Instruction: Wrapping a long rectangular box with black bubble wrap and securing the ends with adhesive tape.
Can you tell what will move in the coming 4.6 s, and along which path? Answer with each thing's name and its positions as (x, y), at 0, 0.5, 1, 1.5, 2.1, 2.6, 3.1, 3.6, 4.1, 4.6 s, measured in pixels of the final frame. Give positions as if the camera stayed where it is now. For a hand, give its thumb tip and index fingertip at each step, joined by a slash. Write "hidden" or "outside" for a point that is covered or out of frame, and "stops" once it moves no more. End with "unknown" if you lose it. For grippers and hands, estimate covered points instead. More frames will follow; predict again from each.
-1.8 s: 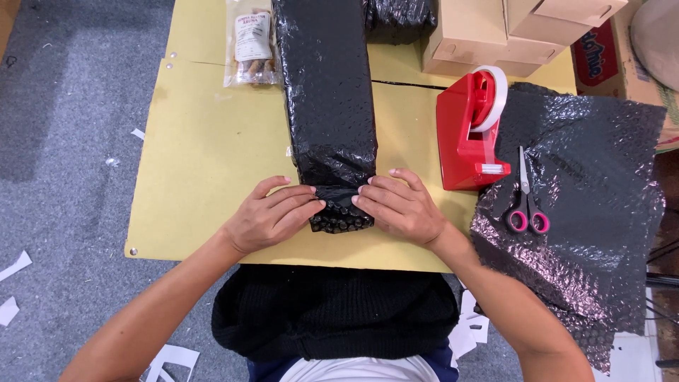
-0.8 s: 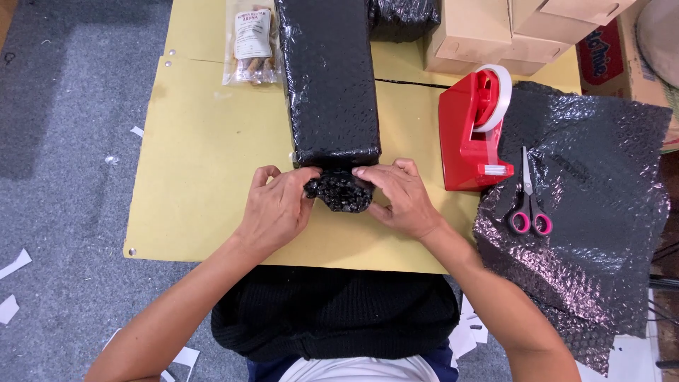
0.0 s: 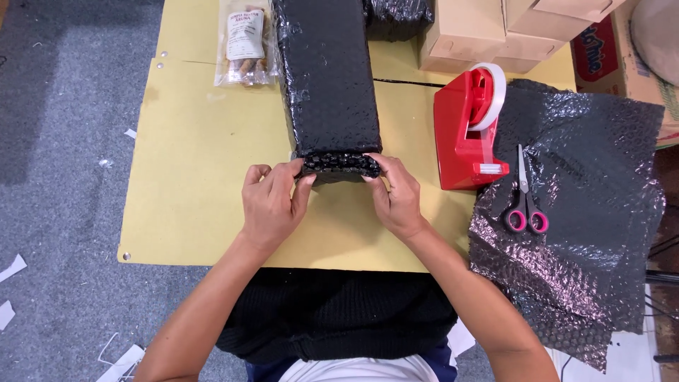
long box wrapped in black bubble wrap: (327, 76) (320, 78) (318, 79) (319, 77) (319, 75) (317, 76) stops
left hand: (314, 178)/(304, 167) (303, 187)/(296, 173) (298, 202)/(296, 185) (300, 184)/(293, 169) (303, 186)/(295, 173) (293, 172)/(284, 170) (291, 173)/(283, 171) (302, 170)/(323, 161) (334, 166)/(338, 132) (335, 167)/(339, 131)
right hand: (368, 173)/(367, 159) (357, 189)/(352, 174) (363, 187)/(358, 172) (350, 191)/(354, 169) (363, 174)/(363, 167) (356, 169)/(366, 178) (353, 166)/(362, 180) (349, 165)/(358, 179) (346, 166)/(378, 158) (351, 189)/(356, 180)

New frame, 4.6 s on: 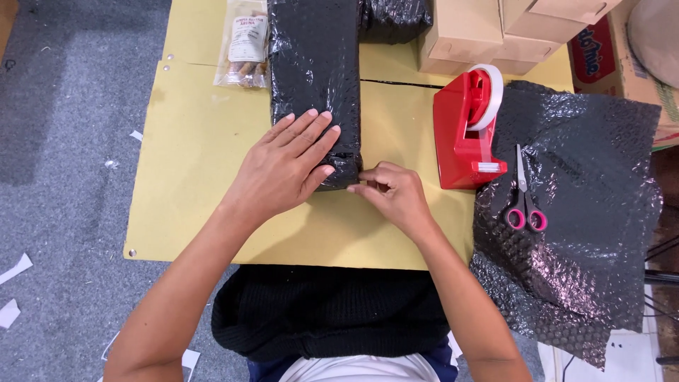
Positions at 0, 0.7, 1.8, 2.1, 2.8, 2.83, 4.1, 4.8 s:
long box wrapped in black bubble wrap: (314, 81) (314, 78) (313, 73) (313, 73) (313, 71) (313, 71) (312, 63) (313, 64)
left hand: (336, 165)/(340, 130) (322, 159)/(336, 127) (262, 170)/(275, 118) (290, 202)/(277, 182) (275, 180)/(273, 176) (275, 180)/(273, 176) (299, 156)/(299, 154) (331, 198)/(328, 164)
right hand: (351, 188)/(356, 179) (343, 151)/(350, 150) (334, 158)/(321, 159) (334, 159)/(321, 158) (329, 159)/(318, 158) (329, 158)/(317, 158) (336, 162)/(328, 151) (339, 155)/(328, 150)

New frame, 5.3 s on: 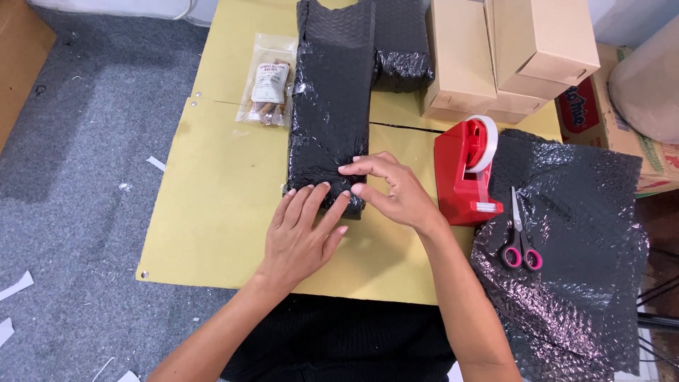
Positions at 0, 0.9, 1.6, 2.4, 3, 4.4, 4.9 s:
strip of clear adhesive tape: hidden hidden hidden (485, 218) (517, 215) (356, 185) hidden
left hand: (344, 227)/(347, 194) (347, 225)/(345, 193) (349, 222)/(345, 192) (349, 220)/(346, 192) (348, 218)/(344, 191) (334, 198)/(341, 190) (335, 194)/(340, 190)
right hand: (351, 189)/(344, 175) (444, 182)/(443, 165) (479, 201)/(480, 195) (475, 230)/(480, 222) (520, 227)/(518, 222) (365, 176)/(380, 181) (349, 165)/(358, 171)

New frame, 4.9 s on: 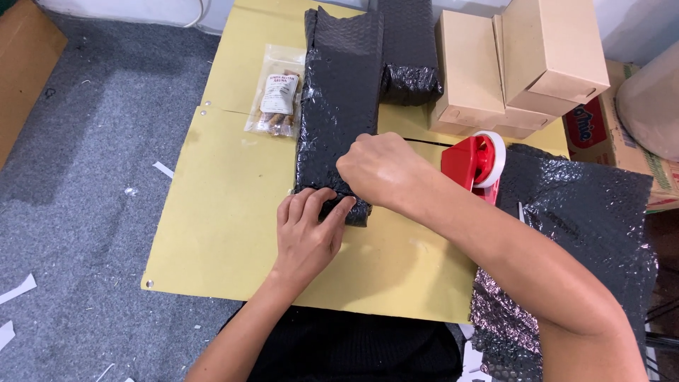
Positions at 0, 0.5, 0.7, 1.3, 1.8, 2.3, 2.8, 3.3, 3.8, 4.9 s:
left hand: (343, 207)/(348, 203) (343, 204)/(346, 204) (343, 204)/(349, 203) (341, 204)/(352, 201) (341, 200)/(351, 200) (344, 195)/(356, 192) (344, 196)/(357, 189) (343, 198)/(358, 188) (340, 195)/(358, 184) (340, 200)/(356, 182)
right hand: (357, 177)/(366, 184) (353, 174)/(358, 180) (358, 174)/(361, 180) (366, 157)/(375, 157) (369, 175)/(374, 176) (374, 176)/(373, 175) (374, 184)/(371, 184) (383, 166)/(377, 157) (375, 175)/(372, 175) (377, 171)/(369, 175)

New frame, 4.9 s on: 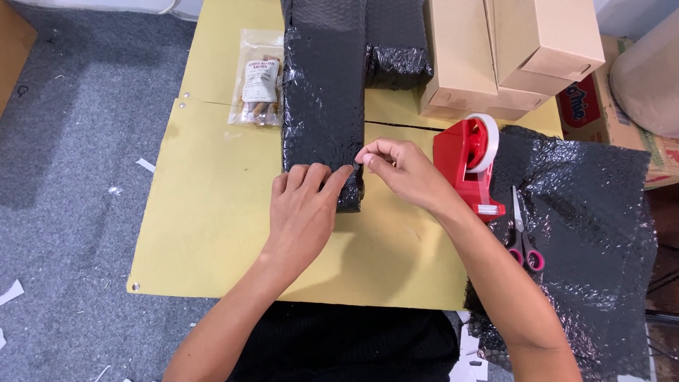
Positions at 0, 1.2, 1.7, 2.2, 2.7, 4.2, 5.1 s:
left hand: (330, 191)/(345, 173) (330, 191)/(345, 173) (330, 192)/(345, 173) (331, 192)/(346, 173) (332, 192)/(341, 168) (314, 187)/(327, 178) (324, 196)/(316, 180)
right hand: (367, 160)/(358, 164) (371, 166)/(367, 160) (365, 169)/(359, 169) (362, 170)/(360, 172) (359, 169)/(360, 173) (344, 180)/(344, 179) (355, 188)/(359, 187)

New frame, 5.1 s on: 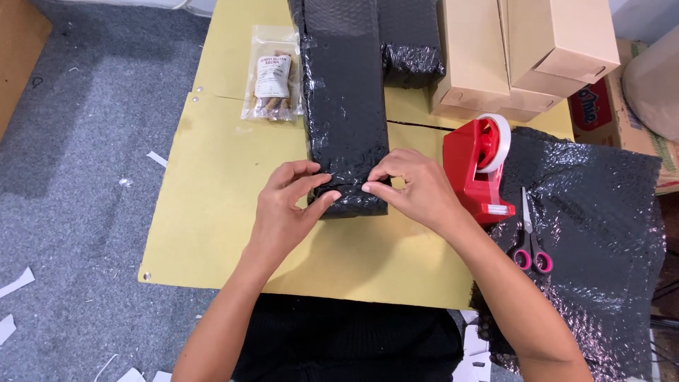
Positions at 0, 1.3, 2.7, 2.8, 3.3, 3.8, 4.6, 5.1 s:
right hand: (366, 186)/(370, 184) (350, 183)/(348, 181) (385, 214)/(388, 163) (389, 219)/(391, 165) (499, 170)/(500, 168) (499, 204)/(497, 194) (488, 240)/(492, 233) (499, 244)/(502, 234)

